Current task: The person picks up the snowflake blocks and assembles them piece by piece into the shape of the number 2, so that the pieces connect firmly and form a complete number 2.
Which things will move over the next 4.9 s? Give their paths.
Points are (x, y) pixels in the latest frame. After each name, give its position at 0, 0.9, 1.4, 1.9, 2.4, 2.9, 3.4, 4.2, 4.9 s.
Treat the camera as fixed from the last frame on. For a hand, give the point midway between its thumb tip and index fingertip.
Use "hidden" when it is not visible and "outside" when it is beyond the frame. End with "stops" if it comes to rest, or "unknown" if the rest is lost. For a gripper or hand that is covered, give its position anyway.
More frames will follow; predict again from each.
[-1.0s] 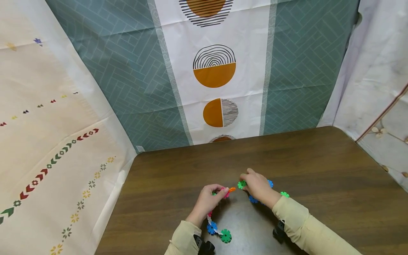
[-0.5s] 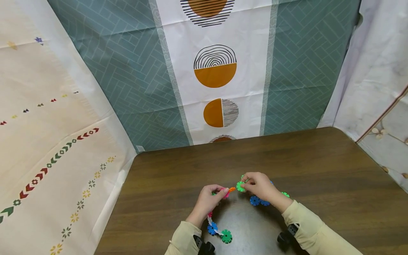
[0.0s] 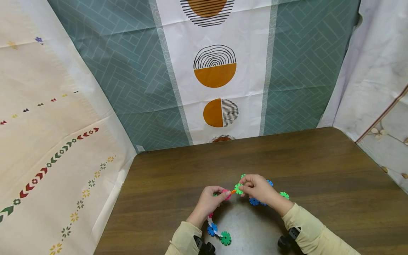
green snowflake block: (243, 176) (244, 178) (244, 181) (243, 185) (242, 186) (242, 186) (239, 187) (238, 189) (241, 192)
blue snowflake block: (254, 201) (254, 201) (254, 201) (254, 201) (254, 201) (254, 201) (254, 201) (250, 190) (247, 192)
right hand: (237, 189) (242, 180) (243, 181) (242, 187) (241, 190) (240, 188) (246, 187) (249, 192) (243, 189)

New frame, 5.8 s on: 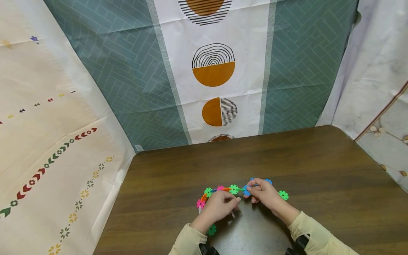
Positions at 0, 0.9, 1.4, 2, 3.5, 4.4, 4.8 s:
multicolored snowflake block chain: (215, 191) (212, 180) (211, 175) (211, 176) (215, 177) (212, 181) (213, 181)
green snowflake block: (241, 189) (235, 197) (230, 193) (230, 194) hidden hidden hidden
blue snowflake block: (247, 191) (240, 201) (235, 197) (234, 197) (234, 196) hidden hidden
green snowflake block: (283, 196) (283, 196) (282, 194) (283, 193) (237, 190) stops
left hand: (238, 202) (233, 199) (229, 196) (230, 196) (233, 194) (230, 196) (231, 197)
right hand: (245, 189) (244, 201) (275, 196) (280, 194) (235, 194) stops

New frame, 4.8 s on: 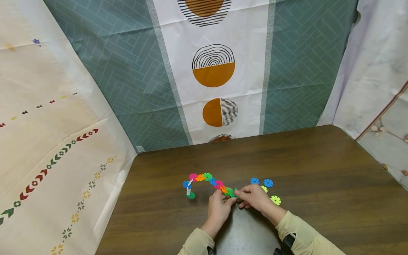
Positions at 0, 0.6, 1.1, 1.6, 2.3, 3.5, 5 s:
blue snowflake block: (268, 183) (268, 183) (268, 183) (268, 183) (242, 185) (236, 189) (232, 186)
right hand: (234, 196) (245, 188) (265, 183) (267, 184) (242, 184) (231, 190) (252, 182)

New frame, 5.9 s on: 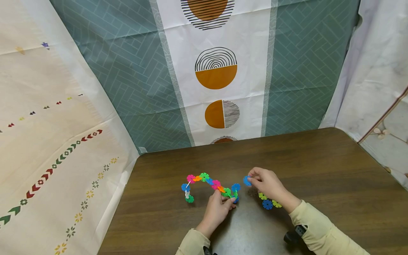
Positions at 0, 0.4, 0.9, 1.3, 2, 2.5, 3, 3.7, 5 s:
blue snowflake block: (247, 181) (242, 181) (241, 185) (241, 186) (241, 186) stops
brown snowflake block: (252, 192) hidden hidden hidden hidden hidden (252, 191) (248, 181) (240, 176)
right hand: (247, 180) (240, 180) (238, 181) (235, 181) (238, 187) (242, 183) (250, 193) (247, 183) (239, 176)

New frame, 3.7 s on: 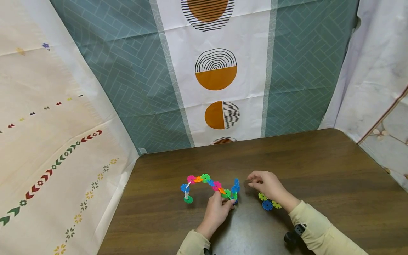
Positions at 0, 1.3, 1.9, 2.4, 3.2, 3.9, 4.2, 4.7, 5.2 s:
brown snowflake block: (247, 182) (239, 177) (239, 178) (240, 180) (237, 177) (237, 177) (239, 178) (240, 179) (242, 180)
yellow snowflake block: (263, 196) (263, 196) (263, 196) (263, 196) (263, 196) (261, 191) (252, 179) (246, 172) (245, 175)
right hand: (247, 184) (238, 176) (235, 181) (234, 186) (250, 190) (257, 189) (251, 177) (244, 169) (243, 171)

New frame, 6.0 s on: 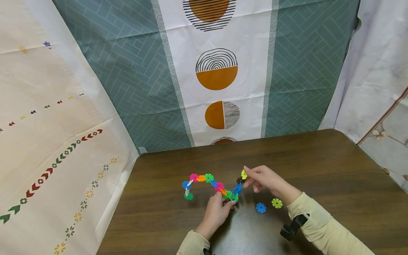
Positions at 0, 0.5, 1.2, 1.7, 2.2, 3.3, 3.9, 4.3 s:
blue snowflake block: (261, 208) (261, 208) (261, 208) (261, 207) (255, 176) (250, 169) stops
right hand: (242, 176) (240, 175) (249, 194) (259, 208) (255, 178) (248, 169) (241, 176) (243, 177)

